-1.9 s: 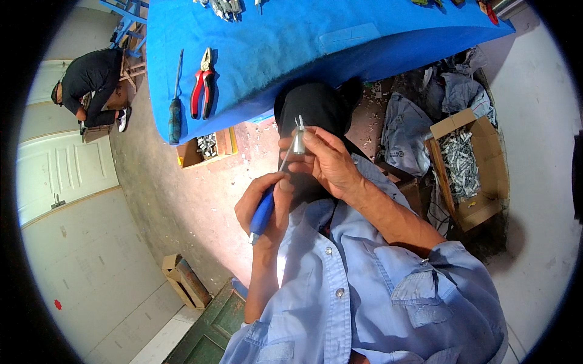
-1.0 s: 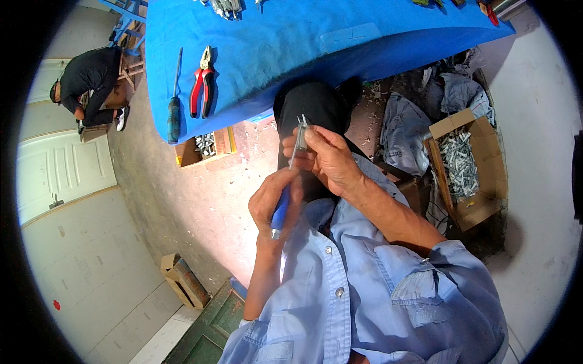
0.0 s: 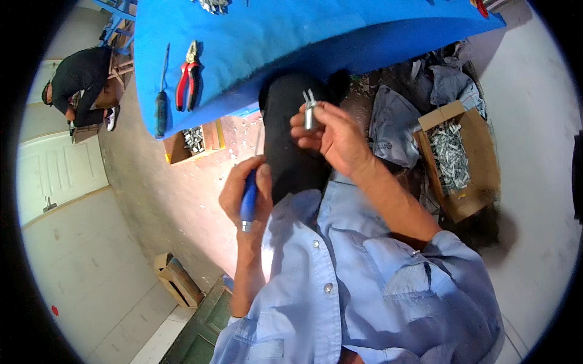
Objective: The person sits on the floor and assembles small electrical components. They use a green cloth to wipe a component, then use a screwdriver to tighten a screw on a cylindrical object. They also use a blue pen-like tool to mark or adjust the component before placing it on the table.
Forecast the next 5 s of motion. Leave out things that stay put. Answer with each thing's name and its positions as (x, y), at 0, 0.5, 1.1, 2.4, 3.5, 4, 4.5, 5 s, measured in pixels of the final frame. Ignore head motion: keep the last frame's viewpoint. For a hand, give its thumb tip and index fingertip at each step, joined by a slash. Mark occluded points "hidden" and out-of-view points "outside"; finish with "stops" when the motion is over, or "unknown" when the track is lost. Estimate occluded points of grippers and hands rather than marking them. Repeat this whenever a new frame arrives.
blue-handled screwdriver: (251, 183) (235, 175) (209, 132) (176, 55) stops
small silver pronged metal component: (310, 113) (379, 135) (396, 127) (293, 126) (286, 174) stops
left hand: (261, 166)/(258, 160) (248, 162)/(241, 155) (218, 124)/(209, 112) (214, 89)/(214, 79) (263, 167)/(270, 167) (267, 173)/(274, 173) (263, 172)/(272, 176) (262, 171)/(272, 175)
right hand: (319, 107)/(306, 110) (382, 139)/(377, 136) (398, 126)/(390, 126) (297, 132)/(288, 123) (293, 186)/(287, 167) (292, 182)/(283, 176) (290, 180)/(278, 164) (289, 183)/(282, 169)

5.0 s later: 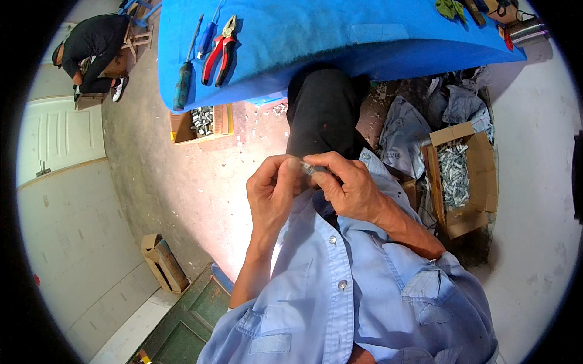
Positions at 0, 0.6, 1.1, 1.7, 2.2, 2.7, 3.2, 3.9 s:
left hand: (291, 161)/(299, 167) (286, 164)/(293, 168) (297, 165)/(300, 167) (305, 168)/(305, 165) (308, 174)/(308, 164) (265, 168)/(261, 174) (293, 164)/(295, 157) (290, 158)/(289, 164)
right hand: (317, 177)/(311, 161) (312, 177)/(308, 161) (318, 165)/(308, 163) (321, 161)/(304, 157) (323, 157)/(305, 157) (326, 150)/(306, 155) (322, 155)/(302, 164) (308, 169)/(303, 167)

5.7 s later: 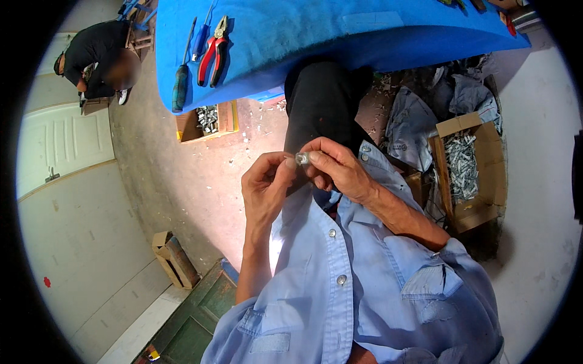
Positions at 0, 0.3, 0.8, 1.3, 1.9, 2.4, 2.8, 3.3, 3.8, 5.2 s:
small silver pronged metal component: (304, 158) (307, 158) (309, 154) (308, 156) (307, 158) (307, 157) (308, 156) (308, 158) (313, 157) (404, 154)
left hand: (290, 161)/(291, 159) (292, 160)/(293, 160) (290, 161)/(292, 159) (291, 162)/(293, 156) (292, 161)/(294, 156) (291, 161)/(294, 154) (294, 161)/(295, 154) (293, 161)/(295, 156) (298, 159)/(300, 154) (397, 145)/(395, 138)
right hand: (312, 154)/(304, 159) (314, 154)/(305, 155) (316, 153)/(306, 153) (313, 156)/(305, 154) (312, 157)/(305, 155) (314, 155)/(305, 155) (316, 153)/(306, 154) (314, 157)/(306, 156) (322, 156)/(313, 156) (402, 167)/(398, 144)

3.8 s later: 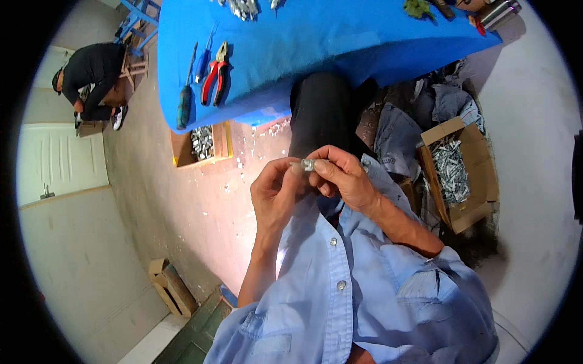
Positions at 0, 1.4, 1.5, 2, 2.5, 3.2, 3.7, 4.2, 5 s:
small silver pronged metal component: (309, 165) (390, 150) (380, 150) (345, 156) (360, 146) (357, 146) (344, 146) (340, 151) (343, 154)
left hand: (295, 167)/(297, 163) (382, 142)/(380, 138) (369, 143)/(369, 139) (334, 148)/(331, 143) (316, 139)/(315, 137) unknown
right hand: (317, 162)/(309, 164) (389, 162)/(383, 143) (379, 161)/(373, 142) (348, 163)/(337, 151) (372, 140)/(345, 142) (368, 139)/(342, 140) (354, 150)/(335, 144) (341, 160)/(336, 143) (342, 164)/(339, 145)

